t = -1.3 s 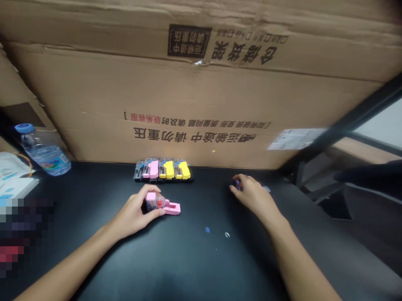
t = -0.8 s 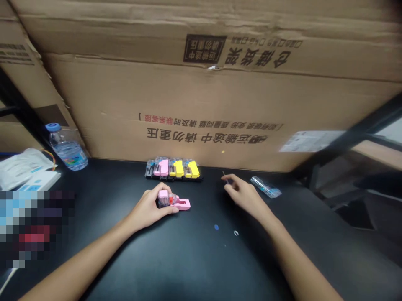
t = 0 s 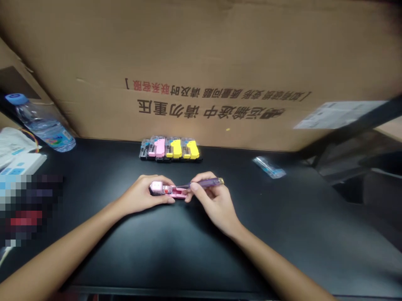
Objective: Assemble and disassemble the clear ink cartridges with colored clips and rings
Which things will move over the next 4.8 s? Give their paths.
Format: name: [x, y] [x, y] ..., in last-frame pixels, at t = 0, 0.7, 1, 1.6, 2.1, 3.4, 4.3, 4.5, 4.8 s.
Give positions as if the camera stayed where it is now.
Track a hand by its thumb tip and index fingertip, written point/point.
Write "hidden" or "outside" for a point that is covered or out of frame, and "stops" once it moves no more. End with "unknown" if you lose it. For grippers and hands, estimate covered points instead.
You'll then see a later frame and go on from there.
clear cartridge with pink cap: [160, 189] [159, 189] [160, 190] [160, 188] [160, 187] [159, 186] [142, 166] stops
pink plastic clip: [178, 193] [178, 195] [178, 194] [177, 194] [176, 193] [177, 191] [164, 172] stops
purple screwdriver: [205, 183] [207, 186] [203, 187] [204, 192] [203, 194] [208, 191] [206, 182] [205, 183] [201, 193]
left hand: [175, 200]/[174, 188] [174, 202]/[174, 187] [173, 201]/[175, 187] [173, 202]/[174, 185] [173, 200]/[174, 185] [171, 199]/[173, 184] [159, 174]/[150, 165] stops
right hand: [192, 181]/[192, 184] [188, 182]/[183, 188] [185, 181]/[181, 190] [187, 187]/[182, 196] [185, 190]/[181, 199] [188, 182]/[182, 186] [191, 177]/[188, 181] [189, 179]/[186, 183] [183, 189]/[181, 195]

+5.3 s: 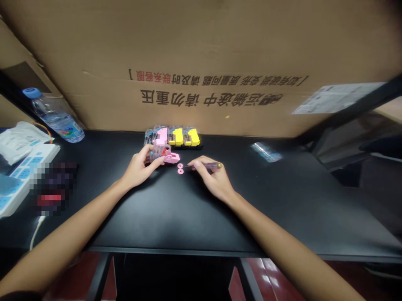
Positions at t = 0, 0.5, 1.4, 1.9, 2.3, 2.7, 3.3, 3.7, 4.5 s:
clear cartridge with pink cap: [159, 152] [172, 161] [175, 167] [176, 170] [170, 166] [122, 142] [113, 138] [108, 136] [106, 137]
pink plastic clip: [171, 158] [183, 171] [181, 179] [181, 180] [182, 179] [224, 150] [222, 147] [215, 141] [212, 136]
purple screwdriver: [207, 166] [193, 175] [199, 179] [198, 180] [201, 179] [241, 150] [234, 151] [221, 147] hidden
left hand: [165, 159]/[161, 153] [176, 171]/[174, 165] [173, 175]/[176, 169] [171, 176]/[174, 169] [166, 171]/[167, 164] [125, 142]/[118, 134] [134, 150]/[132, 148] [130, 151]/[124, 142] [131, 148]/[124, 139]
right hand: [193, 161]/[188, 168] [184, 174]/[180, 171] [188, 172]/[188, 178] [188, 173]/[187, 178] [187, 171]/[189, 178] [230, 145]/[230, 152] [222, 151]/[229, 152] [215, 149]/[214, 140] [167, 143]/[162, 135]

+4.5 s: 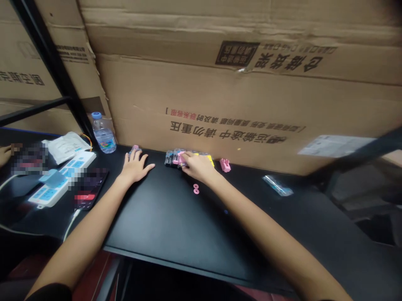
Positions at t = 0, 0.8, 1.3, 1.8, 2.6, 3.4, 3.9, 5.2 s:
purple screwdriver: hidden [201, 176] [221, 196] [217, 198] [206, 198] [219, 187] [218, 191] [218, 195]
clear cartridge with pink cap: [178, 156] [187, 160] [196, 178] [191, 182] [178, 178] [182, 190] [183, 187] [184, 187]
pink plastic clip: [182, 159] [194, 165] [209, 183] [203, 186] [192, 190] [198, 196] stops
left hand: [153, 164]/[146, 155] [159, 167]/[158, 155] [164, 167]/[160, 154] [181, 181]/[183, 166] [187, 187]/[181, 181] [193, 206]/[192, 190] [192, 203]/[190, 192] [192, 200]/[192, 189]
right hand: [186, 164]/[181, 156] [201, 168]/[193, 160] [209, 188]/[203, 177] [204, 192]/[198, 182] [203, 194]/[194, 190] [211, 181]/[208, 189] [204, 186]/[202, 188] [203, 190]/[199, 197]

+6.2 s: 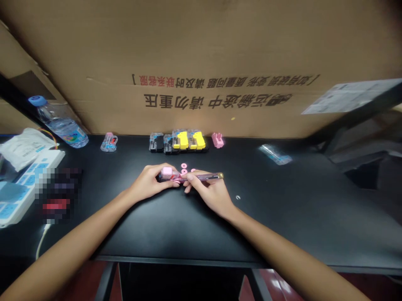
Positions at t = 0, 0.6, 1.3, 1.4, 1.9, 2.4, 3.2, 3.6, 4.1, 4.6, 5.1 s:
purple screwdriver: [204, 177] [217, 163] [206, 173] [210, 170] [195, 185] [203, 183] [202, 188] [205, 188] [252, 150] [239, 148] [207, 160]
clear cartridge with pink cap: [168, 174] [151, 156] [157, 157] [159, 157] [175, 167] [177, 172] [178, 177] [177, 177] [125, 141] [129, 150] [119, 140]
pink plastic clip: [180, 180] [169, 159] [174, 160] [175, 161] [187, 177] [184, 184] [190, 181] [189, 182] [235, 146] [225, 142] [225, 142]
pink ring: hidden [180, 185] [186, 179] [189, 177] stops
left hand: [180, 184]/[177, 174] [166, 162]/[159, 153] [168, 165]/[164, 153] [169, 166]/[166, 154] [179, 178]/[177, 168] [178, 182]/[179, 173] [177, 182]/[180, 174] [175, 180]/[179, 172] [130, 143]/[122, 128] [131, 145]/[126, 141] [134, 154]/[130, 144]
right hand: [187, 173]/[185, 187] [203, 160]/[200, 169] [192, 172]/[189, 180] [197, 166]/[193, 175] [188, 181]/[182, 178] [188, 179]/[187, 177] [192, 177]/[190, 182] [192, 177]/[191, 183] [240, 143]/[238, 148] [237, 144]/[230, 140] [200, 156]/[196, 147]

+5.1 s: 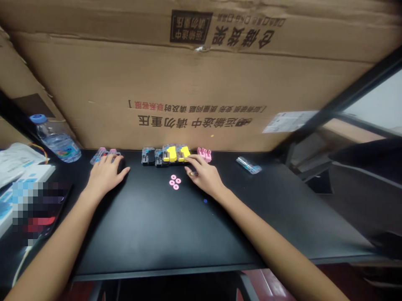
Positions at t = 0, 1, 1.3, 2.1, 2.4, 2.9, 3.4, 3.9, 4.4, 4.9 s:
purple screwdriver: [193, 171] [179, 192] [189, 185] [198, 178] [196, 179] [194, 185] [195, 187] [197, 186] [195, 192] [190, 186]
clear cartridge with yellow cap: [166, 153] [158, 178] [155, 174] [155, 185] stops
yellow plastic clip: [172, 154] [166, 176] [171, 176] [170, 191] [172, 194] [171, 194] [171, 195] [171, 193] [169, 192] [168, 189]
left hand: [127, 167]/[123, 158] [156, 178]/[160, 168] [158, 178]/[159, 172] [166, 195]/[159, 185] [167, 200]/[166, 188] [167, 200]/[166, 189] [167, 200]/[167, 189] [167, 198]/[166, 186] [165, 198]/[165, 185] [166, 195]/[165, 183]
right hand: [187, 167]/[184, 160] [171, 180]/[166, 172] [178, 182]/[173, 175] [192, 178]/[179, 173] [191, 170]/[178, 184] [181, 188]/[175, 190] [183, 189]/[176, 192] [179, 183]/[175, 192] [179, 191]/[173, 197] [176, 176]/[170, 191]

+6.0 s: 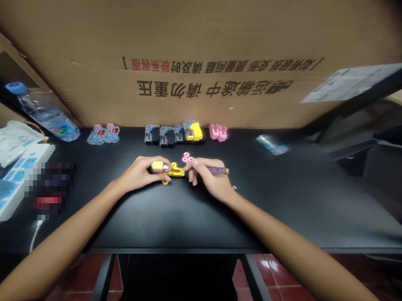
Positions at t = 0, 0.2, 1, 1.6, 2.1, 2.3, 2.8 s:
purple screwdriver: [210, 171] [212, 169] [201, 168] [196, 179] [199, 178] stops
clear cartridge with yellow cap: [160, 167] [158, 164] [145, 148] [169, 159] [173, 165] [172, 166] [168, 164]
yellow plastic clip: [177, 172] [175, 169] [164, 150] [180, 170] [179, 179] [179, 177] [179, 175]
yellow ring: [165, 181] [165, 181] [177, 169] hidden hidden hidden hidden
left hand: [171, 179]/[170, 168] [170, 174]/[167, 164] [160, 155]/[153, 145] [171, 171]/[170, 162] [171, 173]/[173, 165] [171, 174]/[174, 163] [166, 171]/[170, 162]
right hand: [188, 158]/[184, 173] [200, 154]/[190, 164] [189, 160]/[185, 168] [178, 174]/[176, 173] [183, 169]/[188, 178] stops

